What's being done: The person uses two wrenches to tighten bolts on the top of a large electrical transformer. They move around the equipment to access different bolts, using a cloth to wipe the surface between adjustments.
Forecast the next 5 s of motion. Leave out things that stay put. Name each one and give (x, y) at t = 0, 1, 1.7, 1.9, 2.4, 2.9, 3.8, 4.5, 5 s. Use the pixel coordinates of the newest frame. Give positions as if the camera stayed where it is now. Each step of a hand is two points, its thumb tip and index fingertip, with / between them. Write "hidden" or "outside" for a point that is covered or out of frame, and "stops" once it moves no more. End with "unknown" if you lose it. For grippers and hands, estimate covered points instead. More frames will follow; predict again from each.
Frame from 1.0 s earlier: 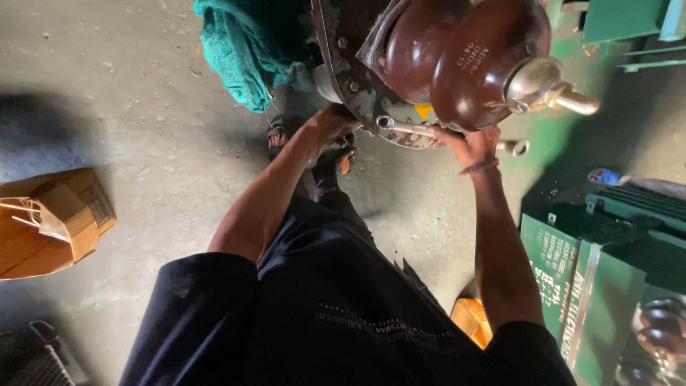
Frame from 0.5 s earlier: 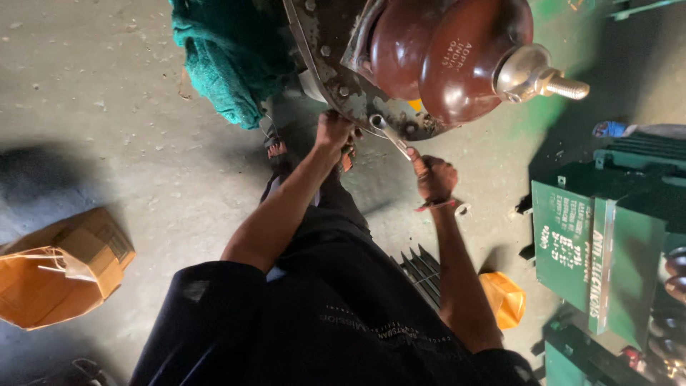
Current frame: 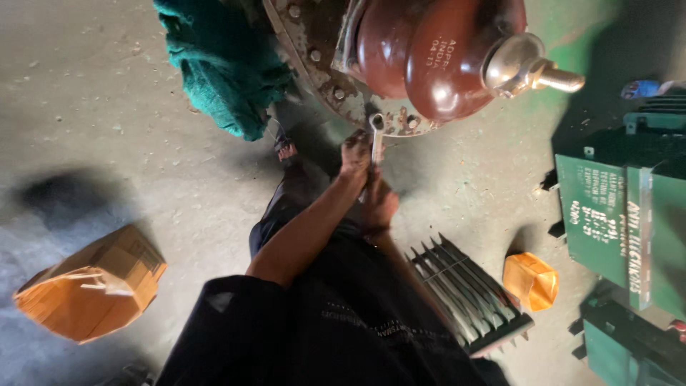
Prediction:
long steel ring wrench: (374, 164) (408, 236) (353, 294) (329, 302) (325, 301) (345, 281) hidden (393, 224) (383, 243)
steel open-end wrench: hidden (333, 208) (347, 282) (319, 290) (314, 289) (341, 274) hidden (378, 223) (374, 226)
left hand: (367, 126)/(370, 130) (348, 165)/(350, 168) (325, 178)/(327, 175) (316, 174)/(318, 171) (333, 169)/(333, 159) (362, 189)/(363, 190) (304, 26)/(303, 17) outside (318, 130)/(323, 123)
right hand: (394, 165)/(392, 183) (388, 228)/(391, 245) (338, 283)/(342, 295) (311, 292)/(315, 303) (306, 294)/(308, 298) (335, 274)/(335, 284) (392, 219)/(396, 227) (373, 226)/(374, 230) (364, 229)/(375, 248)

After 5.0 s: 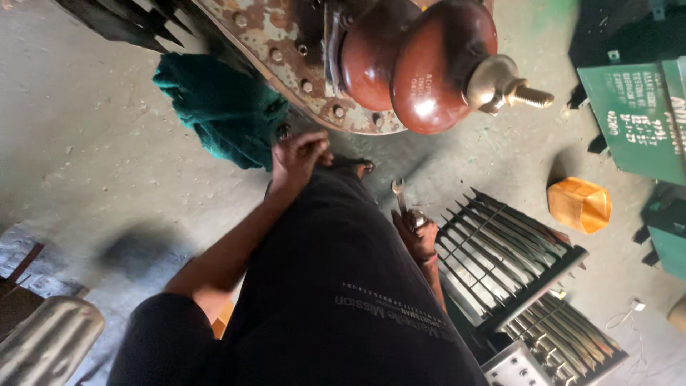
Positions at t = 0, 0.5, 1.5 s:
long steel ring wrench: (417, 221) (423, 204) (413, 149)
steel open-end wrench: (403, 207) (408, 188) (399, 144)
left hand: (325, 139)/(327, 131) (377, 158)/(380, 152) (350, 138)/(347, 132)
right hand: (395, 213)/(410, 228) (417, 198)/(425, 208) (405, 150)/(414, 146)

